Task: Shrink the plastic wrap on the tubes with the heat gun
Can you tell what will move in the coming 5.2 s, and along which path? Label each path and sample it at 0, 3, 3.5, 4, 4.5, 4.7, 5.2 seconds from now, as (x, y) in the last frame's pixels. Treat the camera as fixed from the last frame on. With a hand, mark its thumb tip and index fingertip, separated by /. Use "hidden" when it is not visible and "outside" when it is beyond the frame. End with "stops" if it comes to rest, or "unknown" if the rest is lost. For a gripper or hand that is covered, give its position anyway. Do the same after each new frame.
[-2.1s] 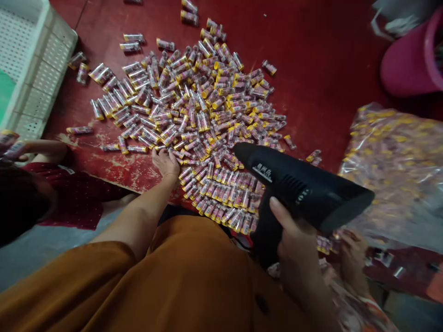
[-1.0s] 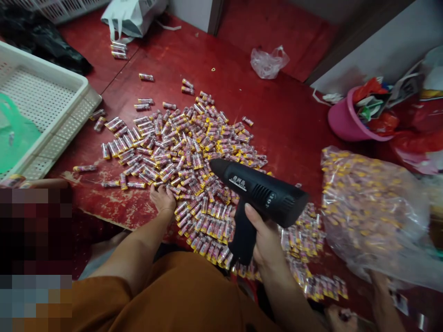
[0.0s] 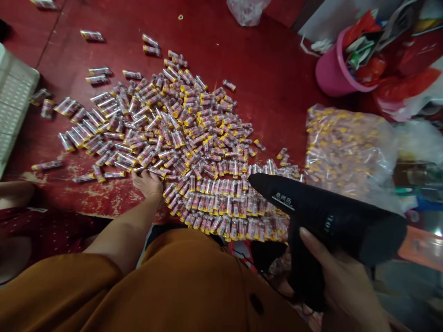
left hand: (151, 173)/(148, 170) (142, 180)/(135, 173) (128, 193)/(118, 188) (169, 171)/(164, 164) (259, 183)/(266, 163) (259, 179)/(271, 174) (239, 151)/(240, 141)

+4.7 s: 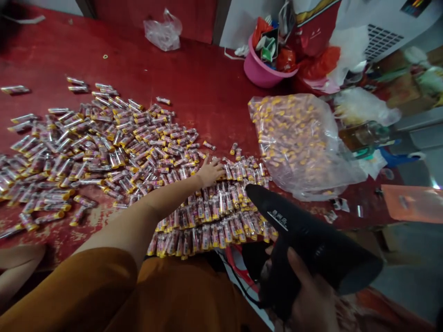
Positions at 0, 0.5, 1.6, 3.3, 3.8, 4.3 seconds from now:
left hand: (214, 184)/(224, 175) (184, 162)/(184, 152) (140, 164)/(134, 157) unknown
right hand: (285, 247)/(276, 249) (252, 222)/(259, 219) (219, 197)/(227, 195) unknown

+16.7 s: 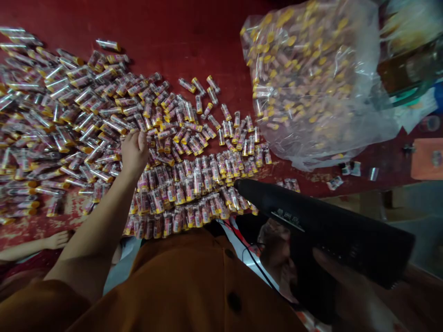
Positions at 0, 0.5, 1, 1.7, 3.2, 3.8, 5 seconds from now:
left hand: (141, 132)/(149, 137) (145, 138)/(152, 145) (183, 139)/(182, 144) (226, 143)/(225, 144) (193, 152)/(193, 153) (185, 161)/(186, 159) (116, 279)/(126, 262)

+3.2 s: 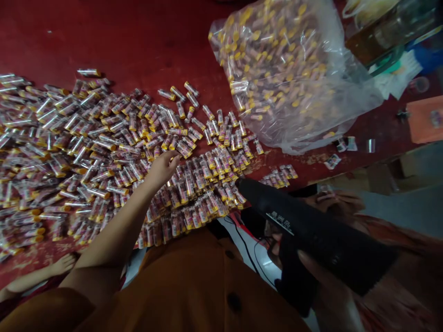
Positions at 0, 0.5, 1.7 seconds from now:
left hand: (180, 157)/(181, 157) (173, 166)/(176, 164) (120, 292)/(129, 274)
right hand: (294, 246)/(283, 237) (296, 289)/(281, 274) unknown

